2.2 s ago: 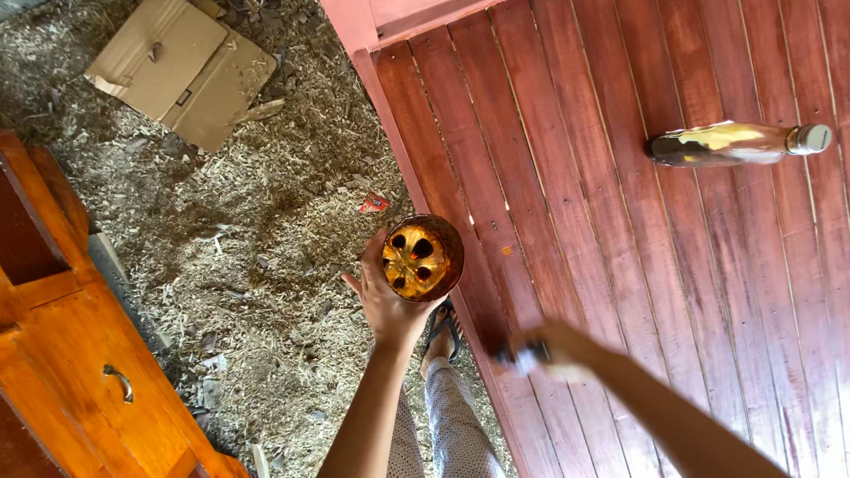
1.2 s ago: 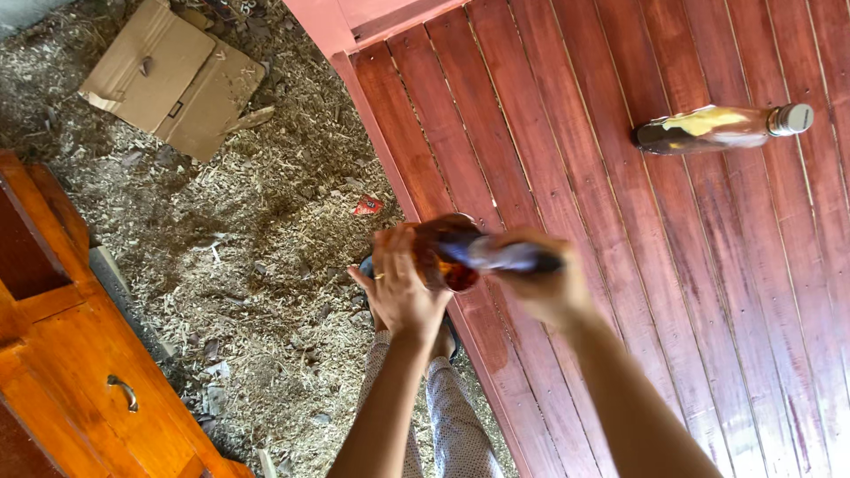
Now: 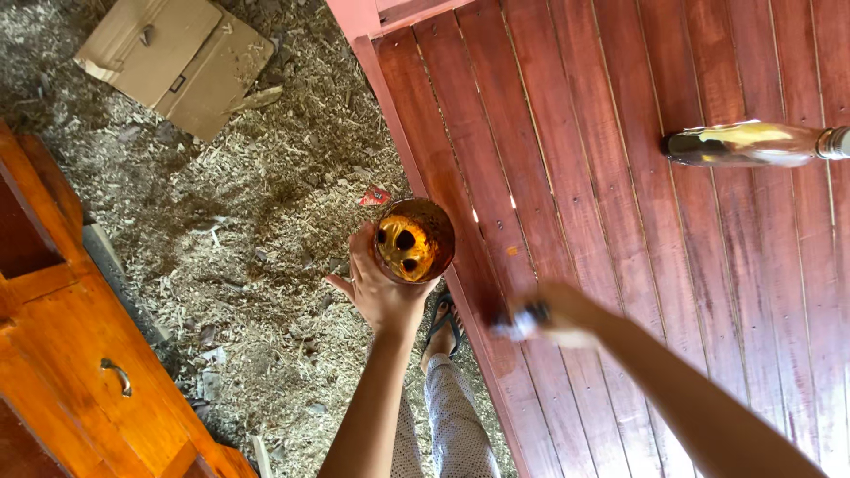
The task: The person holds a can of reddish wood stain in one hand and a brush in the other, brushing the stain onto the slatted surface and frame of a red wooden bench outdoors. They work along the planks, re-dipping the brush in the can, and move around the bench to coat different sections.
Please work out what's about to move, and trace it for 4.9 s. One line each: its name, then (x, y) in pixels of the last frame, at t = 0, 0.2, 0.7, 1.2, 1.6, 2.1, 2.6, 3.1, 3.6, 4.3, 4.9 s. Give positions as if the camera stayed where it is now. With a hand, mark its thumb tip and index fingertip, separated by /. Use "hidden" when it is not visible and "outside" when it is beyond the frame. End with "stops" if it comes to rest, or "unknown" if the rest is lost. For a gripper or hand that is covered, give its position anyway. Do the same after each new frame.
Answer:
cut plastic bottle cup of wood stain: (414, 240) (407, 235) (393, 223) (375, 203) (363, 183) (369, 173) (420, 218) (496, 315) (546, 333) (603, 209) (587, 272)
paintbrush with cloth-wrapped black handle: (521, 319) (472, 205) (510, 302) (417, 102) (449, 158) (467, 199) (502, 366) (524, 456) outside (450, 220) outside
left hand: (447, 263)/(362, 224) (440, 258)/(355, 221) (429, 244)/(343, 208) (412, 226)/(324, 189) (399, 206)/(315, 166) (403, 200)/(324, 148) (449, 255)/(387, 190) (507, 356)/(489, 283) (543, 375)/(549, 305) (574, 262)/(611, 183) (556, 311)/(605, 253)
right hand: (525, 324)/(516, 324) (476, 214)/(470, 207) (508, 316)/(504, 313) (418, 117)/(410, 111) (443, 174)/(446, 171) (462, 222)/(465, 210) (500, 386)/(500, 383) (515, 472)/(514, 464) outside (451, 206)/(484, 208) outside

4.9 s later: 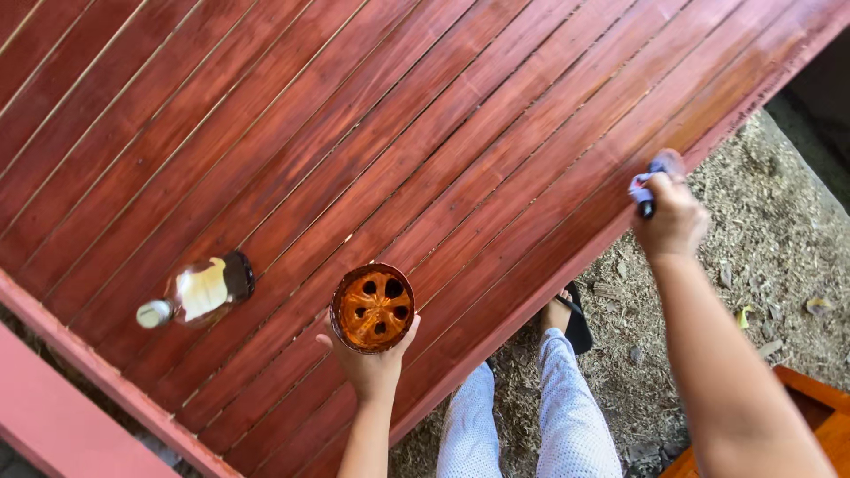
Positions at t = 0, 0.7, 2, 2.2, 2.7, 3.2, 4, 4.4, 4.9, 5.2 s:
cut plastic bottle cup of wood stain: (372, 308) (466, 247) (656, 124) (648, 124) (637, 165) (814, 228) outside outside outside outside
paintbrush with cloth-wrapped black handle: (652, 185) (615, 191) (716, 98) (648, 179) (687, 192) outside outside outside outside outside
left hand: (416, 317)/(350, 298) (509, 270)/(446, 228) (701, 149)/(625, 102) (692, 155)/(611, 108) (702, 211)/(598, 147) outside/(759, 191) outside outside outside outside
right hand: (626, 198)/(631, 191) (597, 197)/(604, 192) (699, 118)/(708, 102) (621, 185)/(634, 164) (664, 187)/(682, 178) outside outside outside outside outside

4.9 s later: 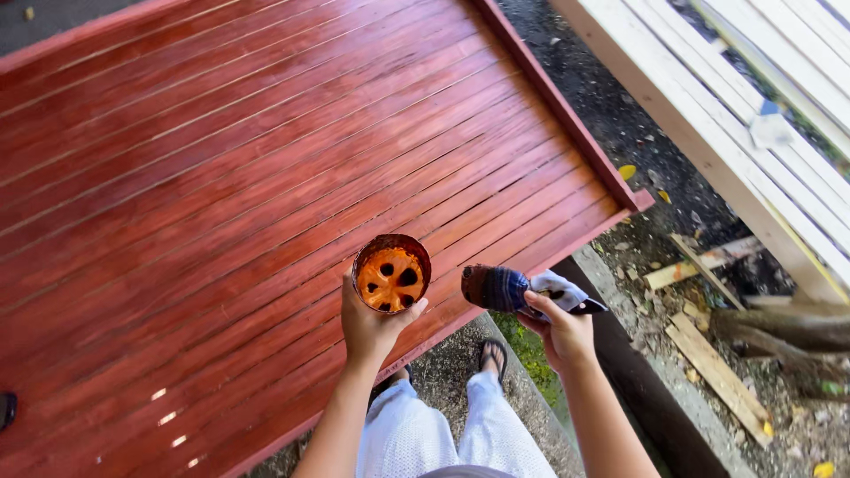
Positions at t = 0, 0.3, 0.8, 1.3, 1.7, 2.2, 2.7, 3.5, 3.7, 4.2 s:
cut plastic bottle cup of wood stain: (392, 274) (371, 297) (377, 398) (397, 405) (398, 383) (407, 377) (444, 333) (382, 417) (392, 415) (416, 396)
paintbrush with cloth-wrapped black handle: (527, 292) (490, 276) (452, 298) (412, 324) (530, 266) (426, 325) (573, 238) (395, 347) (435, 313) (538, 253)
left hand: (424, 301)/(372, 268) (408, 306)/(353, 296) (410, 379)/(365, 394) (427, 390)/(394, 398) (427, 369)/(393, 376) (437, 366)/(403, 370) (471, 330)/(440, 328) (409, 393)/(373, 411) (417, 393)/(381, 412) (446, 381)/(402, 401)
right hand: (532, 297)/(539, 283) (492, 271)/(492, 262) (448, 306)/(449, 295) (407, 331)/(410, 320) (523, 272)/(521, 263) (428, 328)/(426, 318) (567, 240)/(574, 231) (397, 352)/(392, 340) (438, 317)/(431, 302) (531, 257)/(534, 248)

